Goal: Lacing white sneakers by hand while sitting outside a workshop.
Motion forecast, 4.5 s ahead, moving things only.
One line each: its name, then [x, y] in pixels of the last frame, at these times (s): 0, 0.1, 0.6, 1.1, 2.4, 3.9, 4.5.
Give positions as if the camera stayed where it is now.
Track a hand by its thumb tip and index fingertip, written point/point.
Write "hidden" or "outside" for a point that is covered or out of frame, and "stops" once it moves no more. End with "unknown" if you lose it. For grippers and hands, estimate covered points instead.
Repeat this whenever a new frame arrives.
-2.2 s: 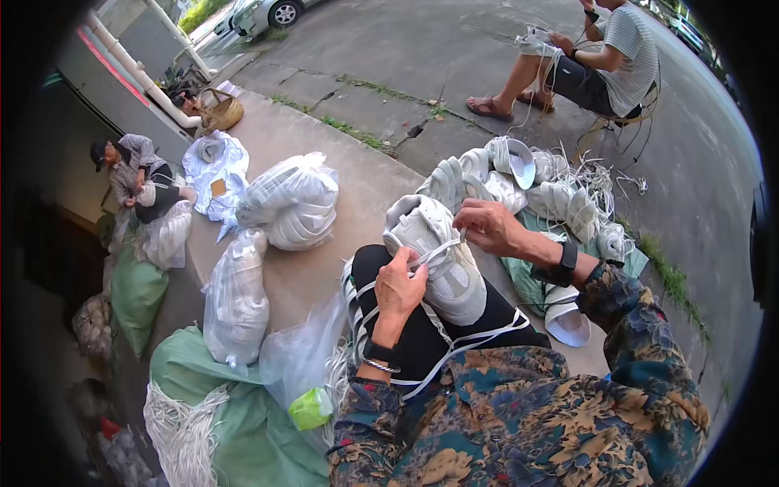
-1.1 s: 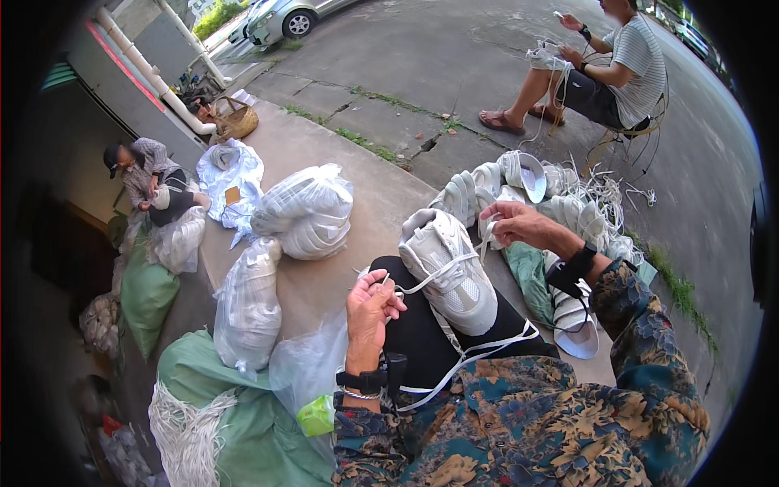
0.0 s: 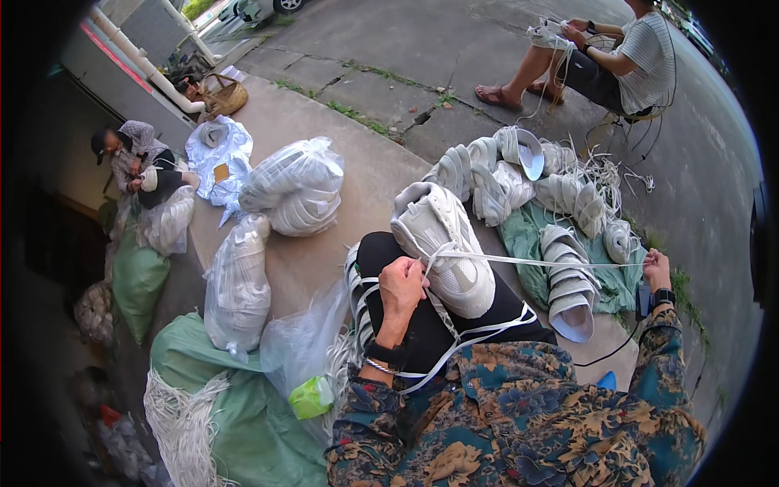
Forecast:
white shoelace: [448, 253] [456, 251] [446, 254] [448, 250] [456, 253] [448, 240] [427, 252]
left hand: [417, 262]/[422, 268] [426, 257]/[431, 265] [414, 263]/[408, 267] [418, 256]/[411, 248] [442, 238]/[440, 236] [338, 265]/[346, 265] [249, 361]/[256, 364]
right hand: [650, 248]/[651, 250] [651, 251]/[651, 254] [472, 238]/[471, 244] [460, 235]/[464, 241] [468, 230]/[453, 222] [551, 87]/[546, 92] [445, 236]/[449, 231]

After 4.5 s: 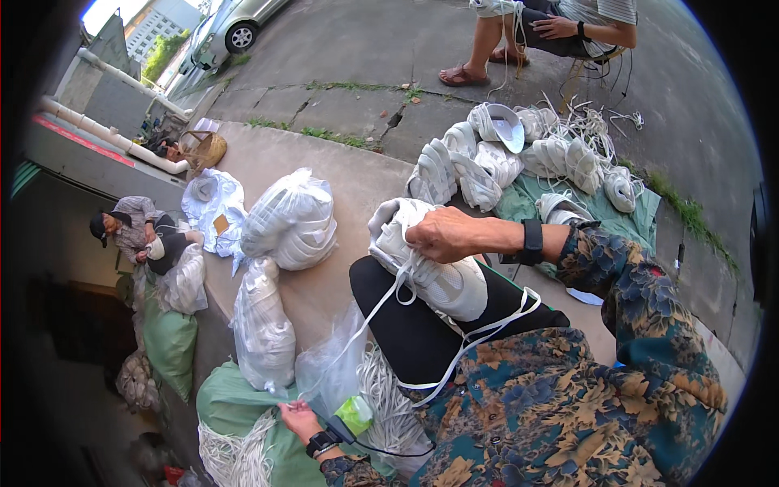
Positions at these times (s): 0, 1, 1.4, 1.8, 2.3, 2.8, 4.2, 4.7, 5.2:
white shoelace: [414, 264] [416, 261] [423, 252] [414, 256] [414, 259] [413, 261] [432, 254] [421, 261] [419, 260]
left hand: [281, 404]/[289, 405] [402, 289]/[398, 289] [394, 282]/[393, 283] [391, 293]/[390, 292] [365, 304]/[366, 312] [334, 333]/[334, 340] [397, 275]/[399, 278] [389, 279]/[386, 264] [389, 274]/[384, 269]
right hand: [419, 250]/[423, 243] [428, 233]/[427, 224] [487, 141]/[487, 135] [431, 244]/[417, 241] [427, 244]/[419, 241] [417, 237]/[406, 233] [631, 208]/[629, 208] [435, 239]/[436, 245] [432, 242]/[438, 246]

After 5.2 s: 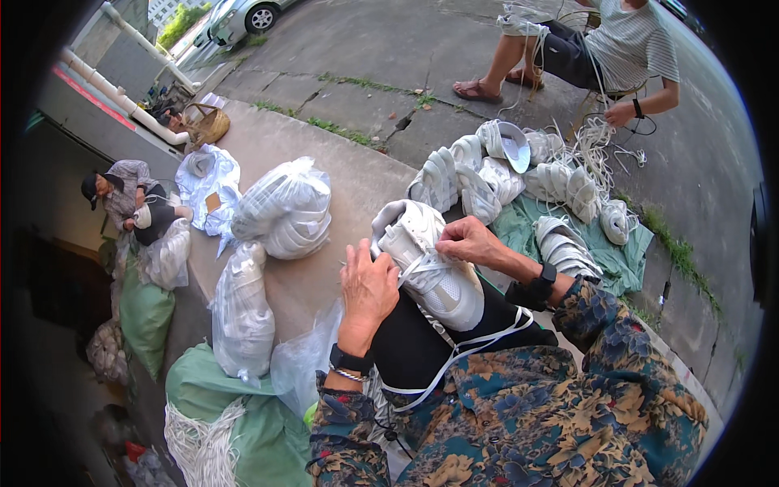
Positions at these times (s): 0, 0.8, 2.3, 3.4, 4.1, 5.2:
white shoelace: [425, 262] [416, 270] [420, 266] [426, 267] [400, 278] [423, 265]
left hand: [393, 271]/[389, 266] [504, 305]/[498, 305] [396, 264]/[394, 265] [409, 263]/[405, 261] [357, 293]/[357, 294] [396, 261]/[393, 258]
right hand: [440, 246]/[445, 251] [437, 242]/[428, 233] [408, 248]/[410, 246] [420, 250]/[419, 242] [413, 260]/[409, 254] [415, 240]/[404, 228]

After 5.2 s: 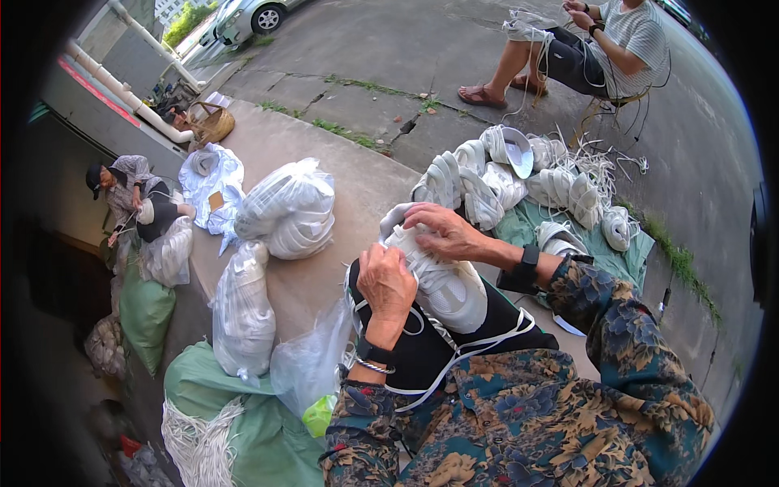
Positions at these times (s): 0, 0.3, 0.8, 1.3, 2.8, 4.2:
left hand: [401, 262]/[398, 258] [398, 261]/[396, 256] [405, 263]/[401, 260] [398, 258]/[395, 253] [408, 277]/[405, 273] [401, 273]/[401, 262]
right hand: [420, 240]/[410, 229] [420, 243]/[411, 230] [430, 245]/[429, 239] [425, 232]/[427, 226] [434, 260]/[434, 253] [452, 221]/[450, 215]

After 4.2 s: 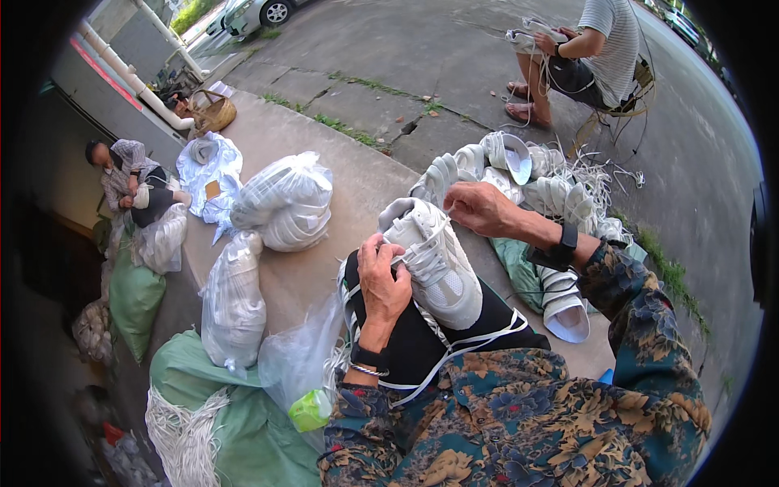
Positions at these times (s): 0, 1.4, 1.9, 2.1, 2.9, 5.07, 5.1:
left hand: [400, 266]/[401, 255] [397, 258]/[393, 252] [396, 257]/[388, 247] [402, 253]/[396, 250] [408, 259]/[403, 254] [378, 285]/[393, 286] [376, 282]/[392, 281]
right hand: [454, 217]/[452, 211] [439, 244]/[434, 239] [429, 244]/[429, 238] [427, 249]/[424, 241] [425, 241]/[432, 232] [592, 173]/[590, 166] [599, 180]/[597, 173]

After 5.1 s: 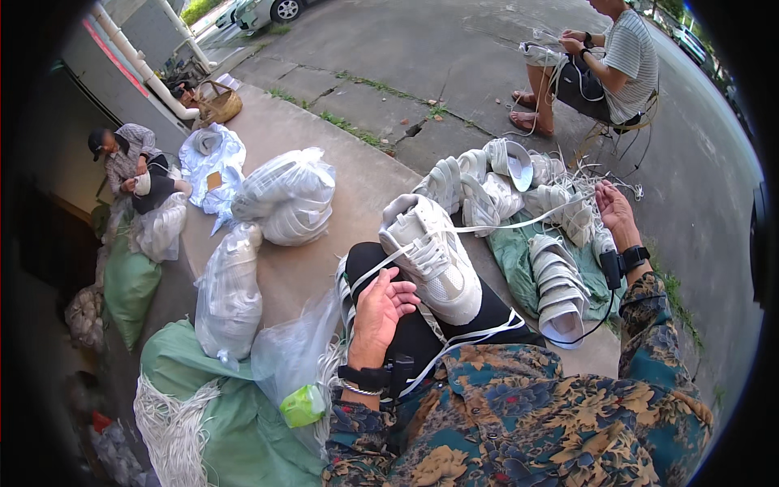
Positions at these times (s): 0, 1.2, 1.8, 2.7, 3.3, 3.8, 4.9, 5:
white sneaker upper: [431, 257] [432, 257] [436, 264] [433, 266] [437, 256] [438, 260] [437, 242] [440, 253]
white shoelace: [428, 246] [422, 250] [420, 264] [414, 267] [432, 252] [437, 250] [428, 233] [428, 238]
left hand: [378, 274]/[394, 274] [311, 309]/[317, 309] [400, 257]/[397, 263] [392, 262]/[392, 248] [414, 234]/[414, 238] [442, 256]/[439, 258] [337, 260]/[340, 263] [337, 259]/[338, 260]
right hand: [599, 186]/[598, 180] [438, 227]/[434, 223] [412, 243]/[413, 240] [407, 255]/[406, 252] [438, 228]/[428, 218] [441, 226]/[422, 221] [393, 275]/[398, 274] [419, 194]/[422, 207]

